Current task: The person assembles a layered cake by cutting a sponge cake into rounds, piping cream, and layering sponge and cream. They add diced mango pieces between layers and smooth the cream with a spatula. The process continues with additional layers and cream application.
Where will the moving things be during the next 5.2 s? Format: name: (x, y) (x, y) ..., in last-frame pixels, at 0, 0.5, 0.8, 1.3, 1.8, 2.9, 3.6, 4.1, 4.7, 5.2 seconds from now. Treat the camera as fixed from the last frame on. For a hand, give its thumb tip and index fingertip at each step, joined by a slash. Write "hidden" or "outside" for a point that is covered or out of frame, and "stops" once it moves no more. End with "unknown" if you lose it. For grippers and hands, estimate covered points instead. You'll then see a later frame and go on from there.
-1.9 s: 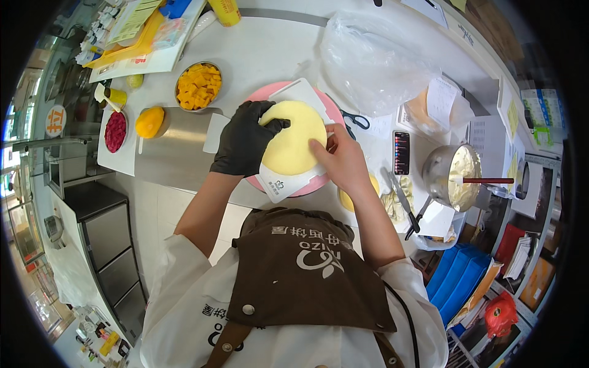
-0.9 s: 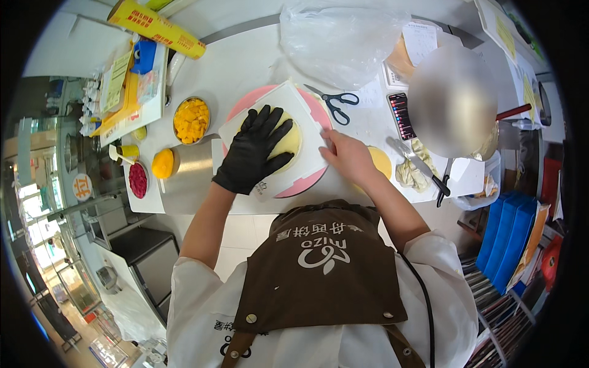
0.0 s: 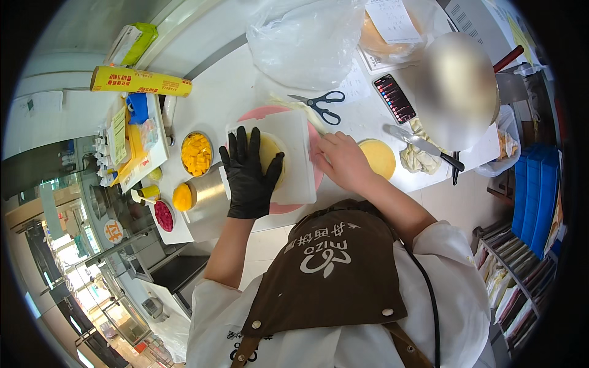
yellow sponge cake round (base layer): (261, 161) (264, 161) (270, 158) (272, 156) (272, 158) (280, 155) (281, 141) (280, 138) (274, 143) (273, 147)
white square cake board: (271, 159) (270, 160) (273, 158) (273, 159) (271, 159) (281, 157) (282, 150) (283, 149) (277, 153) (278, 154)
pink cake turntable: (275, 160) (274, 161) (276, 159) (275, 159) (274, 159) (282, 157) (283, 153) (284, 151) (279, 156) (278, 156)
piping bag of cream: (302, 109) (302, 109) (302, 109) (302, 109) (302, 109) (314, 88) (329, 116) (279, 143) (271, 162) (284, 153)
left hand: (280, 161)/(258, 132) (281, 168)/(275, 137) (284, 173)/(283, 141) (285, 163)/(265, 135) (281, 164)/(266, 134) (227, 204)/(243, 193) (254, 198)/(280, 181) (271, 183)/(296, 168) (239, 198)/(261, 179) (260, 196)/(275, 180)
right hand: (321, 158)/(321, 154) (312, 190)/(297, 181) (338, 142)/(332, 121) (320, 169)/(311, 151) (324, 172)/(314, 157) (300, 77)/(308, 88) (333, 77)/(317, 88) (274, 114)/(269, 134) (263, 128)/(277, 160) (275, 125)/(292, 154)

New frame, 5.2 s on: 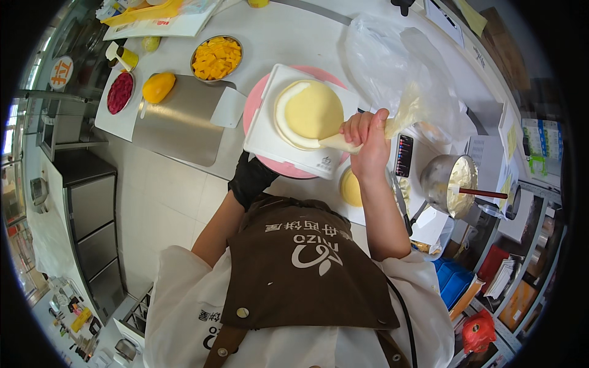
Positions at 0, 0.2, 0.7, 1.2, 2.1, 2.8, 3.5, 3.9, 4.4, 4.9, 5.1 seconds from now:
piping bag of cream: (366, 132) (370, 133) (385, 118) (466, 88) (368, 77) (401, 149) (374, 117) stops
black-handled metal icing spatula: (402, 202) (402, 202) (402, 202) (402, 202) (402, 202) (402, 202) (409, 185) (377, 133) (354, 154) (366, 143) (356, 146)
left hand: (249, 144)/(273, 140) (251, 143)/(277, 140) (249, 144)/(279, 144) (238, 136)/(272, 139) (188, 115)/(213, 111) (410, 152)/(404, 140) (345, 202)/(345, 198) (233, 135)/(263, 135) (235, 128)/(262, 127) (277, 167)/(270, 141) (229, 125)/(257, 124)
right hand: (386, 111)/(366, 138) (387, 109)/(369, 134) (386, 91)/(378, 111) (502, 88)/(463, 54) (332, 64)/(331, 93) (398, 196)/(400, 189) (406, 209)/(409, 197) (389, 158)/(382, 138) (379, 171)/(368, 154) (390, 166)/(376, 147) (383, 162)/(366, 145)

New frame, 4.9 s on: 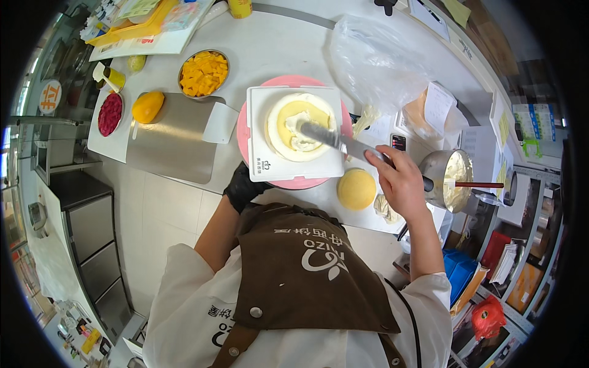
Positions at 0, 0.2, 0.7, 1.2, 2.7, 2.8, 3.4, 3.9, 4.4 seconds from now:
black-handled metal icing spatula: (359, 150) (349, 154) (343, 136) (345, 145) (350, 122) (341, 129) (357, 136) (346, 129) (342, 142)
left hand: (273, 179)/(264, 153) (222, 141)/(249, 138) (274, 178)/(267, 153) (267, 172)/(266, 155) (234, 150)/(258, 148) (237, 152)/(261, 150) (234, 149)/(258, 149) (226, 143)/(255, 140) (225, 139)/(257, 146)
right hand: (385, 171)/(370, 154) (378, 167)/(360, 152) (365, 155)/(347, 136) (366, 166)/(351, 144) (374, 144)/(358, 129) (366, 147)/(350, 133) (380, 149)/(362, 135) (374, 149)/(355, 134) (374, 155)/(352, 144)

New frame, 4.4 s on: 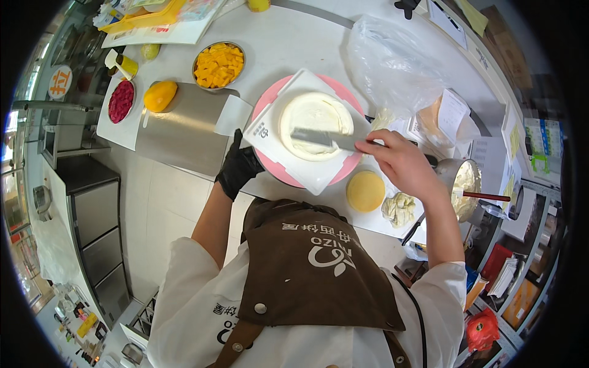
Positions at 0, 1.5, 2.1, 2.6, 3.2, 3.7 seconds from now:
black-handled metal icing spatula: (355, 144) (371, 127) (381, 135) (367, 138) (374, 125) (359, 134)
left hand: (237, 133)/(269, 141) (235, 137)/(267, 140) (226, 129)/(260, 131) (247, 144)/(277, 158) (253, 149)/(280, 159) (233, 136)/(264, 134)
right hand: (387, 159)/(366, 147) (394, 149)/(376, 134) (404, 149)/(385, 136) (395, 154)/(377, 141) (395, 143)/(377, 128) (389, 151)/(370, 138)

